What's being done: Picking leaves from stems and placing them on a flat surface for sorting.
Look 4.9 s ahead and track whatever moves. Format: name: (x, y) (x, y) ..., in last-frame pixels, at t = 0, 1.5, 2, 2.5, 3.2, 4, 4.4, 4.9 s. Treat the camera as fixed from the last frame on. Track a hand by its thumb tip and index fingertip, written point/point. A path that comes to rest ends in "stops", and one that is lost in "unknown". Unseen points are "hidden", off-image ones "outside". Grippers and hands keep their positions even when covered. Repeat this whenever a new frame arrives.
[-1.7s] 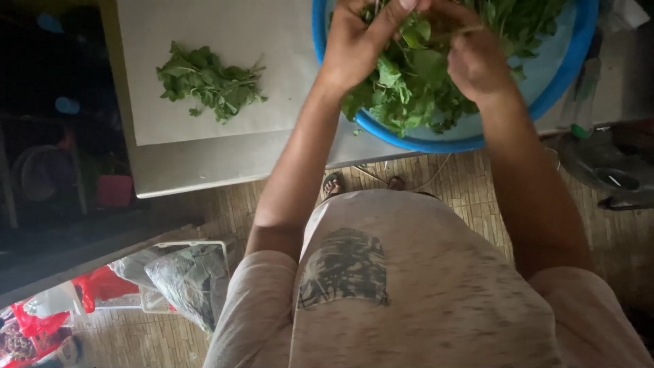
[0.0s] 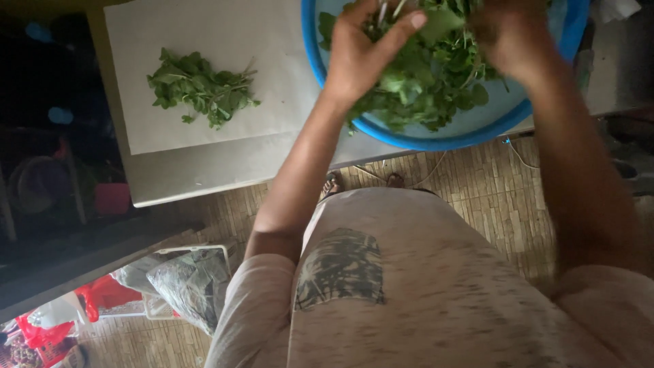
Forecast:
bunch of leafy greens: (404, 74) (401, 76) (428, 81) (394, 83) (365, 96) (434, 85) (415, 90) (406, 80)
left hand: (416, 18)/(402, 28) (415, 34)/(416, 30) (463, 42)/(448, 17) (393, 26)/(400, 13) (373, 29)/(371, 26) (477, 34)/(469, 12) (441, 27)/(442, 11) (435, 24)/(431, 9)

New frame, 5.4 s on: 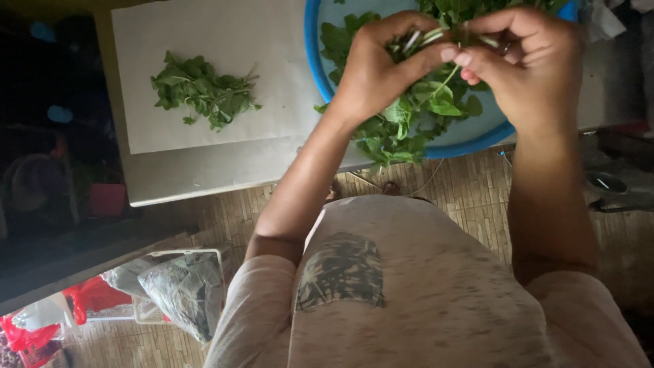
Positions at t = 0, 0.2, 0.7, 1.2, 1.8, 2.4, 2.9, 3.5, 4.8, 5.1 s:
bunch of leafy greens: (404, 107) (404, 111) (380, 100) (402, 93) (386, 93) (399, 100) (397, 85) (373, 80) (382, 87) (393, 94)
green-tipped utility knife: hidden hidden hidden hidden hidden hidden (555, 117) (502, 132) (505, 130) (569, 110)
left hand: (451, 48)/(446, 42) (456, 40)/(447, 43) (428, 35)/(419, 37) (463, 66)/(469, 5) (448, 50)/(450, 29) (450, 47)/(440, 62) (459, 44)/(451, 52) (447, 68)/(450, 59) (458, 71)/(460, 79) (460, 77)/(462, 65)
right hand: (452, 46)/(463, 29) (445, 52)/(459, 33) (501, 29)/(488, 22) (525, 34)/(498, 32) (543, 10)/(517, 20) (573, 67)/(594, 69) (615, 71)/(579, 80) (487, 84)/(470, 46) (496, 82)/(468, 76) (590, 69)/(603, 44)

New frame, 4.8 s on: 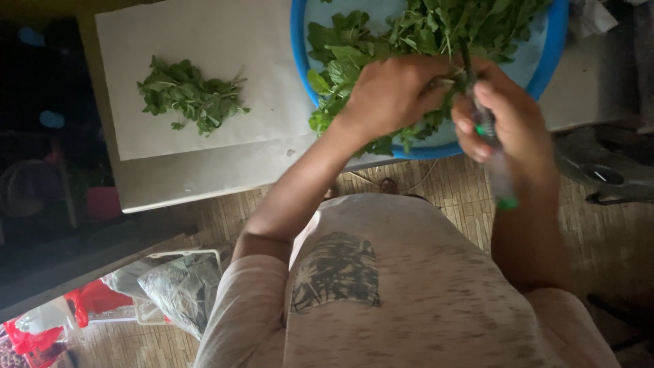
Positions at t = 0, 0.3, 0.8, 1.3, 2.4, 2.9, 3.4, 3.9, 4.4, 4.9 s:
bunch of leafy greens: (363, 97) (373, 106) (411, 112) (428, 112) (290, 187) (203, 207) (182, 149) (168, 113) (176, 107) (205, 98)
green-tipped utility knife: (489, 138) (560, 109) (569, 65) hidden hidden hidden hidden hidden hidden hidden
left hand: (443, 76)/(446, 84) (443, 84)/(445, 72) (428, 61)/(443, 32) (447, 67)/(459, 50) (372, 136)/(354, 104) (190, 160)/(205, 150) unknown
right hand: (480, 88)/(453, 82) (581, 67)/(594, 40) (556, 62)/(584, 61) (578, 68)/(609, 57) (392, 130)/(380, 106) (338, 143)/(332, 137) (309, 147)/(307, 147) (253, 117)/(242, 108) (209, 99)/(205, 92) (213, 96)/(217, 81)

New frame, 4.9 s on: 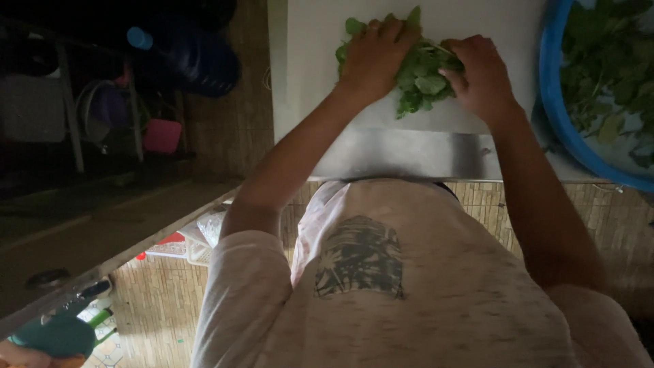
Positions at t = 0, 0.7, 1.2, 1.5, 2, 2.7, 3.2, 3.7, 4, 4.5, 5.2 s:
left hand: (394, 69)/(417, 29) (397, 72)/(422, 34) (398, 120)/(404, 121) (402, 109)/(408, 117) (397, 117)/(402, 120) (416, 82)/(433, 50) (444, 78)/(448, 53) (643, 111)/outside outside outside outside
right hand: (438, 71)/(441, 52) (404, 92)/(418, 57) (423, 92)/(422, 54) (425, 89)/(420, 54) (427, 88)/(420, 50) (427, 97)/(463, 30) outside outside outside outside outside

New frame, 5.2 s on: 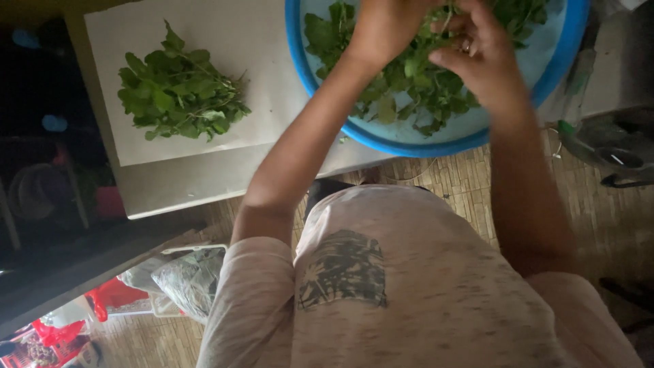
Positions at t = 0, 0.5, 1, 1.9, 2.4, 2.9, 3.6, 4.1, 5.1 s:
long-stemmed leafy sprig: (429, 41) (433, 39) (437, 38) (453, 34) (436, 41) (196, 36) stops
thin sprig with a broad leaf: hidden (463, 68) (469, 51) (484, 50) (478, 75) (520, 68) (485, 81) (467, 115) (460, 120)
left hand: (456, 14)/(462, 15) (438, 4)/(441, 3) (449, 33)/(434, 53) (463, 49)/(463, 45) (467, 30)/(465, 42) (427, 7)/(429, 2) (464, 35)/(483, 2) (460, 82)/outside (454, 106)/(464, 26)
right hand: (437, 48)/(448, 8) (482, 34)/(480, 30) (487, 42)/(499, 21) (501, 24)/(504, 27) (500, 30)/(507, 29) (579, 16)/(577, 13) (522, 41)/(528, 41) (465, 67)/(462, 52) (450, 72)/(453, 67)

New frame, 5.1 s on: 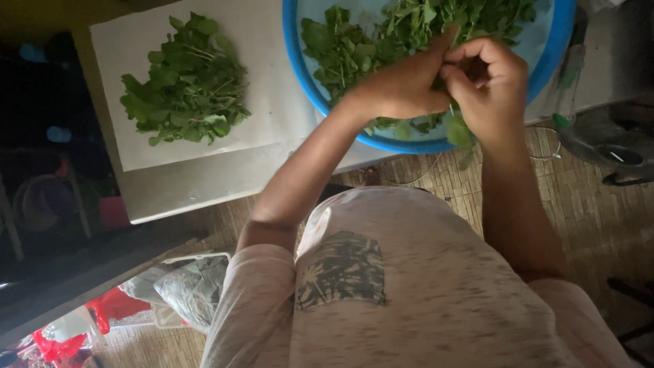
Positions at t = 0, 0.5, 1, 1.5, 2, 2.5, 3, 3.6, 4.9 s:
thin sprig with a broad leaf: (458, 112) (451, 107) (467, 115) (467, 114) (466, 104) (431, 97) (412, 69) (383, 54) (382, 68)
left hand: (451, 99)/(458, 22) (443, 70)/(433, 79) (438, 68)/(430, 75) (431, 64)/(424, 71) (448, 84)/(446, 27) (444, 106)/(439, 99) (402, 51)/(397, 68) (366, 28)/(376, 43) (397, 29)/(395, 45)
right hand: (446, 66)/(448, 61) (456, 60)/(463, 59) (449, 64)/(446, 60) (448, 62)/(466, 22) (451, 48)/(452, 47) (448, 37)/(459, 24) outside (509, 9)/(503, 24) (453, 58)/(454, 30)

